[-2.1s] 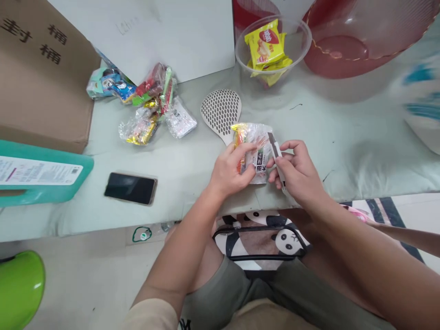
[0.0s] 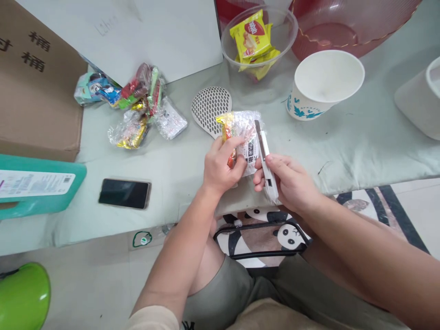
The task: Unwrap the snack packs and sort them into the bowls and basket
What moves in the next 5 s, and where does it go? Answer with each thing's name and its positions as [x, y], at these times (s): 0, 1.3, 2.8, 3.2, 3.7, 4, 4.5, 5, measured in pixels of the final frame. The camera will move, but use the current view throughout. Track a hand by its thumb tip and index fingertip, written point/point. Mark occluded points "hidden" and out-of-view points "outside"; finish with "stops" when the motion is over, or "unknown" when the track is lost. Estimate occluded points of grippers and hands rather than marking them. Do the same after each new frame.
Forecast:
white utility knife: [267, 165] [237, 179] hidden [303, 159] stops
bunch of white, gold and green snack packs: [241, 141] [192, 127] [246, 165] [252, 162] [261, 157] [258, 160] [255, 158] [259, 156]
clear plastic wrap: [243, 138] [191, 126] [244, 172] [263, 142] [269, 129] [263, 132] [258, 129] [256, 127]
left hand: [238, 155]/[245, 144] [183, 131]/[180, 125] [248, 172]/[237, 132] [246, 173]/[238, 134] [261, 158]/[244, 150] [258, 153]/[248, 161] [258, 156]/[252, 144] [262, 157]/[245, 140]
right hand: [259, 153]/[255, 168] [235, 187]/[240, 198] [278, 149]/[278, 153] [308, 122]/[307, 127] [263, 154]/[262, 143] [258, 156]/[257, 149] [260, 154]/[260, 140] [258, 158]/[274, 139]

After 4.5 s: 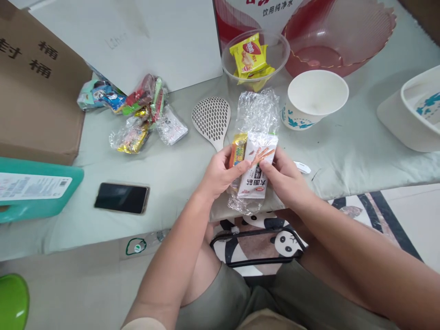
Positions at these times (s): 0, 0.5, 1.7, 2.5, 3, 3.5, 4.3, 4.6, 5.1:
bunch of white, gold and green snack packs: [253, 165] [257, 163] [249, 165] [218, 178] [223, 182] [230, 166] [231, 159] [233, 170] [236, 171]
clear plastic wrap: [255, 138] [253, 136] [244, 150] [216, 165] [220, 162] [219, 152] [222, 150] [234, 159] [233, 158]
left hand: [256, 162]/[250, 151] [259, 164]/[244, 148] [241, 146]/[245, 157] [227, 169]/[222, 155] [219, 150]/[215, 147] [205, 141]/[194, 131] [219, 166]/[218, 154] [221, 155]/[203, 144] [225, 163]/[219, 146]
right hand: [258, 161]/[257, 147] [256, 164]/[271, 147] [260, 156]/[261, 151] [231, 158]/[235, 139] [234, 156]/[239, 137] [236, 167]/[236, 169] [245, 168]/[248, 172] [257, 153]/[263, 160] [249, 162]/[252, 140]

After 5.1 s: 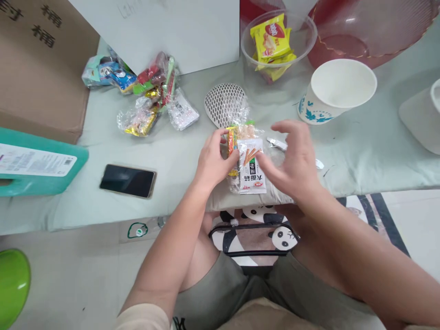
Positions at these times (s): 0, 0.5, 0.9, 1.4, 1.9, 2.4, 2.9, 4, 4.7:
bunch of white, gold and green snack packs: [247, 159] [247, 159] [247, 159] [247, 159] [248, 156] [252, 151] [272, 143] [348, 16] [273, 38]
clear plastic wrap: [244, 147] [256, 146] [250, 153] [252, 153] [256, 143] [244, 139] [241, 145] [243, 146] [243, 141]
left hand: [235, 151]/[231, 133] [233, 148]/[233, 151] [201, 138]/[198, 133] [217, 133]/[217, 120] [212, 151]/[220, 136] [219, 154]/[226, 131] [218, 144]/[217, 120] [206, 129]/[200, 115] [211, 124]/[207, 111]
right hand: [263, 151]/[269, 127] [282, 138]/[284, 135] [298, 140]/[289, 125] [276, 138]/[268, 119] [247, 161]/[237, 150] [243, 161]/[244, 130] [259, 146]/[264, 119] [335, 5]/outside [273, 15]/[280, 17]

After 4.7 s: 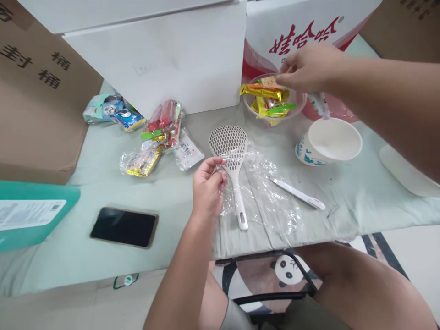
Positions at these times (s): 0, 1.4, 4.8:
bunch of white, gold and green snack packs: [275, 96] [275, 96] [389, 36]
clear plastic wrap: [258, 192] [259, 188] [277, 184]
left hand: [226, 175]/[221, 161] [227, 174]/[222, 160] outside
right hand: [276, 84]/[280, 83] [295, 54]/[286, 28] outside

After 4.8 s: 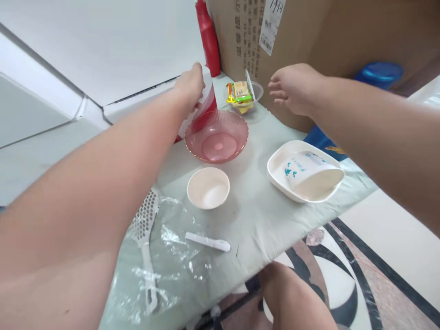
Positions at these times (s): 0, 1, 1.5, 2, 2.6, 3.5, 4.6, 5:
clear plastic wrap: [165, 261] [149, 281] outside [154, 304] [167, 322] [170, 317] [153, 313] [159, 266]
left hand: [199, 67]/[207, 88] [108, 309]/[112, 277] outside [87, 303]/[82, 283] [98, 319]/[92, 301] [162, 316]/[169, 265] [127, 288]/[135, 291] [134, 276]/[143, 266]
right hand: [269, 83]/[267, 78] [173, 271]/[170, 260] [148, 275]/[151, 270] [176, 275]/[185, 263] [188, 279]/[197, 235] outside/[151, 317] [169, 298]/[175, 262] [146, 314]/[158, 270]

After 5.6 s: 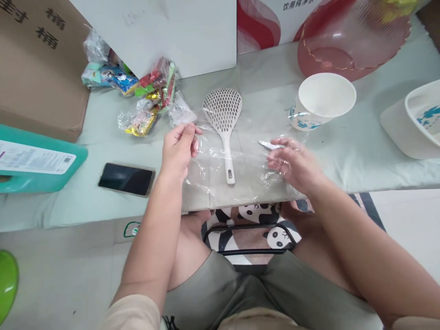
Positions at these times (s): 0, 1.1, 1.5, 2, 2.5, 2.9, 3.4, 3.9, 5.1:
clear plastic wrap: [237, 167] [246, 164] [235, 161] [237, 157] [235, 153] [233, 153] [221, 168] [234, 178] [260, 173]
left hand: [194, 118]/[197, 134] [190, 131]/[196, 142] [202, 150]/[194, 129] [192, 144]/[190, 142] [198, 148]/[190, 135] [191, 140]/[188, 137] [198, 143]/[186, 136] [232, 144]/[222, 126] [259, 168]/[273, 167]
right hand: [274, 147]/[275, 146] [281, 151]/[286, 154] [272, 160]/[273, 146] [279, 152]/[284, 151] [272, 161]/[279, 148] [274, 156]/[277, 154] [277, 168]/[272, 177] [233, 224]/[226, 222] [256, 210]/[238, 220]

